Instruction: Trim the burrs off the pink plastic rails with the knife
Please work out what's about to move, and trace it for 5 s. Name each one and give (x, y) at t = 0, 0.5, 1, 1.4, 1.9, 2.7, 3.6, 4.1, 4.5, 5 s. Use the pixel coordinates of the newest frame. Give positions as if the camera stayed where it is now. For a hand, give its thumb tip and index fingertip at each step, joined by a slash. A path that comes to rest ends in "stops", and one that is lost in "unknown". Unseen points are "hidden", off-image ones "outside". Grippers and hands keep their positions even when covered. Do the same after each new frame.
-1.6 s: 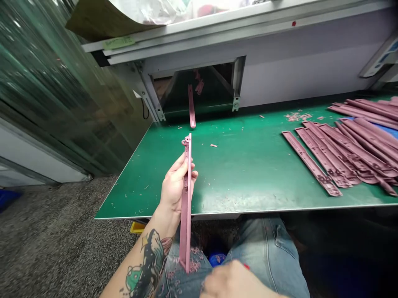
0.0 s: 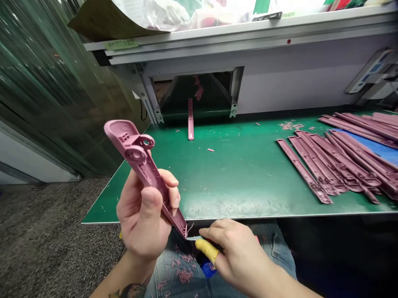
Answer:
pink plastic rail: (151, 178) (124, 176) (169, 190) (154, 185) (138, 203) (188, 223) (173, 191) hidden hidden hidden
pink plastic rail: (191, 118) (191, 118) (191, 118) (191, 118) (191, 118) (191, 118) (191, 118) (191, 118) (169, 106) (182, 168)
red-handled knife: (202, 238) (210, 217) (239, 223) (224, 218) (218, 220) (213, 212) (214, 217) (267, 144) (193, 128) (247, 196)
left hand: (155, 184)/(165, 168) (134, 200)/(135, 153) (173, 181)/(183, 159) (173, 209)/(203, 201) (176, 222)/(201, 202) (198, 230)/(203, 199) (176, 175)/(173, 159) unknown
right hand: (200, 241)/(197, 237) (211, 220)/(207, 226) (210, 226)/(209, 229) (219, 233)/(214, 219) (216, 219)/(224, 223) (212, 212)/(220, 216) (200, 235)/(197, 200) (258, 149)/(259, 145) (186, 132)/(188, 131) (210, 198)/(210, 194)

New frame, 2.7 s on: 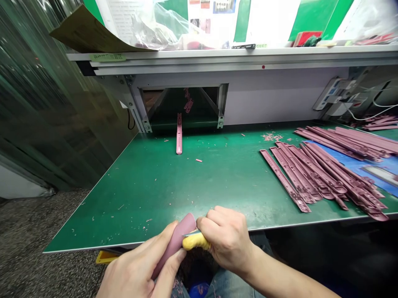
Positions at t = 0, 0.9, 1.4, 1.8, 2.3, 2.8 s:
pink plastic rail: (169, 248) (153, 214) hidden hidden hidden hidden
pink plastic rail: (179, 133) (179, 133) (179, 133) (171, 135) (169, 195) (171, 222)
red-handled knife: (197, 233) (196, 239) (250, 156) (181, 140) (230, 213) (217, 194)
left hand: (181, 255)/(186, 219) (157, 196)/(155, 178) unknown
right hand: (194, 234)/(205, 235) (180, 263)/(179, 221) (242, 162)/(244, 157) (173, 144)/(176, 143) (194, 217)/(196, 211) (202, 201)/(199, 192)

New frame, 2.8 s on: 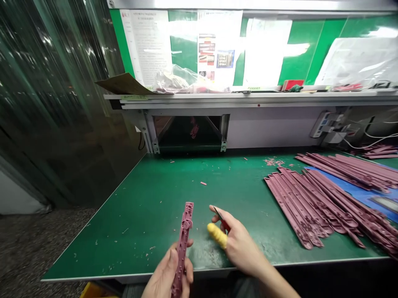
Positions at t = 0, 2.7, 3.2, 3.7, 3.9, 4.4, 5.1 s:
pink plastic rail: (182, 248) (200, 260) (177, 262) (176, 262) (176, 263) (196, 261) (197, 262)
red-handled knife: (223, 221) (211, 223) outside (197, 261) (199, 259) (218, 207) (207, 216)
left hand: (180, 248)/(195, 252) (200, 243)/(206, 235) (179, 212)/(185, 207) unknown
right hand: (208, 228)/(205, 218) (204, 240)/(217, 235) outside (197, 268)/(193, 253) (198, 268)/(194, 254) (220, 210)/(215, 202) (200, 226)/(212, 226)

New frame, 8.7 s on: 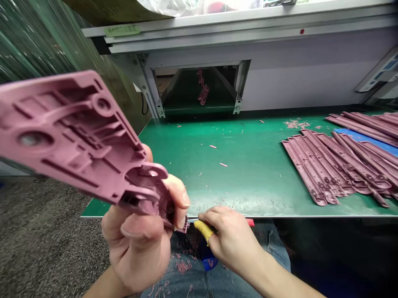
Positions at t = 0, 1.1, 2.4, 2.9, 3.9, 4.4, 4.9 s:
pink plastic rail: hidden (152, 178) hidden (157, 181) (179, 195) (182, 194) (185, 189)
red-handled knife: (208, 220) (221, 220) (213, 208) (218, 222) (194, 232) (195, 258) (203, 244)
right hand: (199, 224)/(196, 224) (215, 239)/(218, 221) (214, 207)/(220, 212) (213, 226)/(225, 223) (179, 265)/(201, 242) (184, 275)/(198, 264) (211, 262)/(198, 240)

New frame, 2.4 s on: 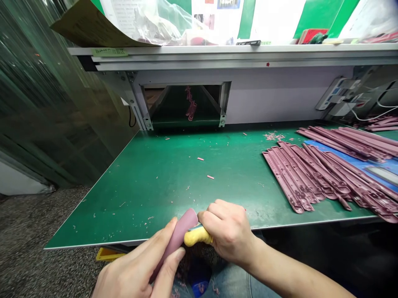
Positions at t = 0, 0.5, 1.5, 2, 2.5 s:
pink plastic rail: hidden (138, 204) (164, 215) (167, 214) (171, 207)
red-handled knife: (198, 228) (203, 243) (179, 257) (178, 288) (188, 269)
right hand: (197, 227)/(205, 231) (197, 249)/(211, 243) outside/(187, 267) outside/(182, 294) (196, 290)/(182, 266)

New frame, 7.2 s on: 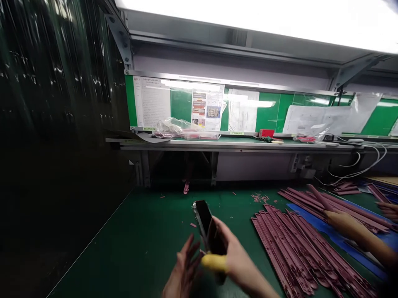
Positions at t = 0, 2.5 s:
right hand: (210, 255)/(213, 214) (221, 270)/(224, 257)

